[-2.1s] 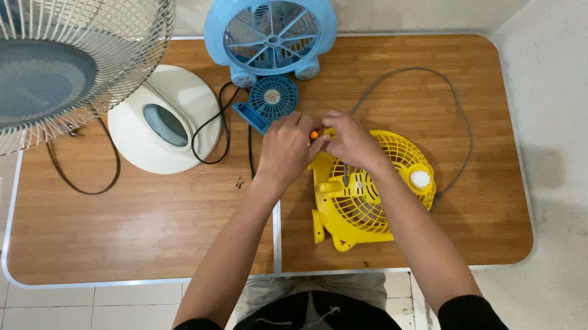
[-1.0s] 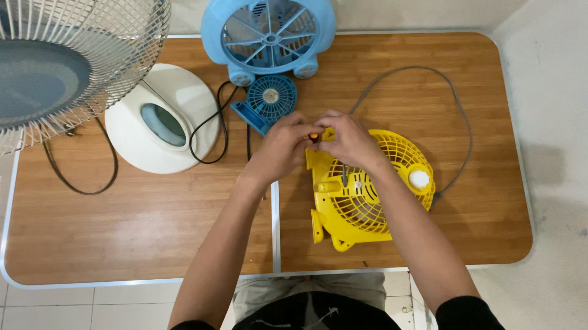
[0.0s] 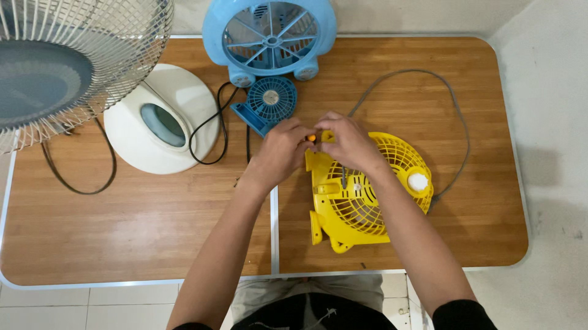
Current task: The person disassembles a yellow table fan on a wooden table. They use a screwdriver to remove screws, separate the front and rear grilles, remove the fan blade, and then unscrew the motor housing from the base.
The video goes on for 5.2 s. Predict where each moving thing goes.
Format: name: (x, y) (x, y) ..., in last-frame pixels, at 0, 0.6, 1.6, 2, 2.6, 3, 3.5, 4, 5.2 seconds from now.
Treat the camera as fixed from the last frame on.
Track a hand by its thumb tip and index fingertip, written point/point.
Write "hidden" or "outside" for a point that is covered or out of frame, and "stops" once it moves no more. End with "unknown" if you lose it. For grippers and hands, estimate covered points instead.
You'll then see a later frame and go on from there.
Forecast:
left hand: (310, 145)/(315, 132) (318, 143)/(314, 130) (315, 146)/(321, 132) (326, 135)/(311, 131) (322, 142)/(312, 136) (318, 145)/(322, 128) (324, 139)/(312, 134) (316, 147)/(319, 135) (319, 146)/(316, 135)

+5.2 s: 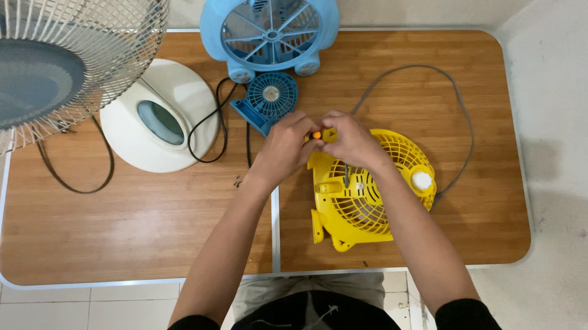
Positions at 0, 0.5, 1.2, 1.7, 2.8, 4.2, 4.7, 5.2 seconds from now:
left hand: (318, 143)/(315, 133) (318, 140)/(320, 122) (324, 147)/(324, 127) (320, 139)/(308, 131) (315, 146)/(324, 130) (319, 141)/(311, 135) (316, 145)/(320, 130) (324, 136)/(304, 129)

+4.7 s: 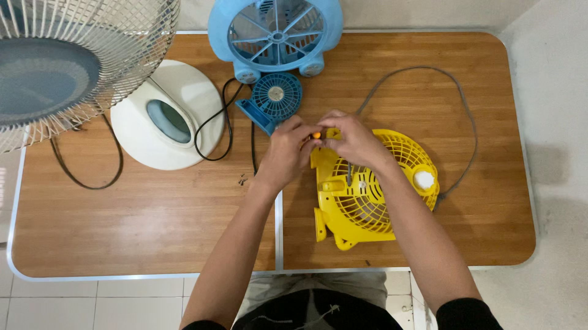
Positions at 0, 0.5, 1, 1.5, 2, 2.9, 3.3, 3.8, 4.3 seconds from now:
left hand: (317, 143)/(321, 128) (325, 134)/(306, 128) (315, 140)/(318, 130) (327, 141)/(306, 130) (317, 144)/(316, 123) (324, 137)/(306, 127) (314, 139)/(320, 134) (321, 139)/(314, 133) (322, 140)/(306, 131)

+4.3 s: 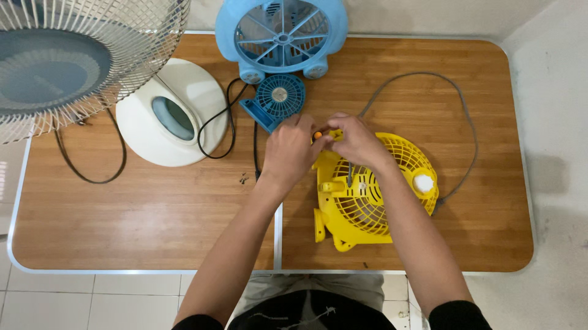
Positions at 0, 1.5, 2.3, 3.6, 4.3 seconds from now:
left hand: (326, 140)/(310, 130) (329, 140)/(312, 133) (324, 137)/(304, 133) (313, 147)/(325, 137) (327, 136)/(309, 131)

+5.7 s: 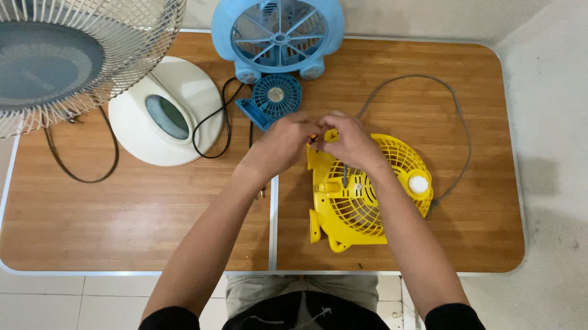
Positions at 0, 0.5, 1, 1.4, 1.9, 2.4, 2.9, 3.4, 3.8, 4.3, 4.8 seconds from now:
left hand: (306, 141)/(323, 131) (323, 132)/(316, 128) (311, 143)/(317, 134) (327, 139)/(319, 132) (318, 144)/(321, 132) (326, 135)/(311, 128) (324, 139)/(309, 134) (322, 132)/(305, 132) (306, 143)/(321, 133) (320, 138)/(313, 133) (308, 138)/(320, 124)

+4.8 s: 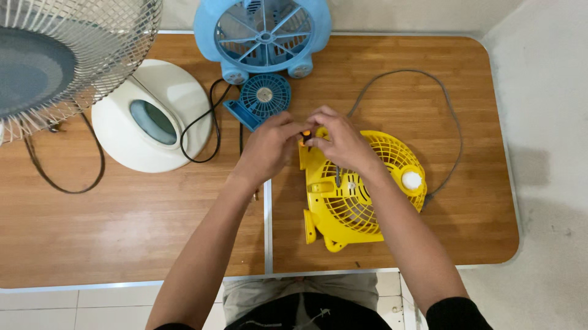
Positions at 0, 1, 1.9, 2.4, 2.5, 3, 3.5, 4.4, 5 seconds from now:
orange and black screwdriver: (307, 137) (306, 137) (308, 142) (303, 140) (309, 144) (291, 131) (217, 152) (201, 179) (201, 179)
left hand: (299, 138)/(311, 123) (303, 138)/(309, 128) (304, 146)/(312, 134) (307, 141)/(293, 143) (300, 137)/(287, 140) (297, 141)/(290, 126) (215, 160)/(211, 143) (231, 183)/(222, 162) (381, 234)/(380, 173)
right hand: (309, 144)/(309, 127) (313, 142)/(308, 129) (311, 152)/(302, 141) (313, 141)/(305, 129) (313, 140)/(308, 129) (304, 134)/(302, 128) (237, 173)/(234, 149) (260, 171)/(254, 151) (419, 163)/(417, 153)

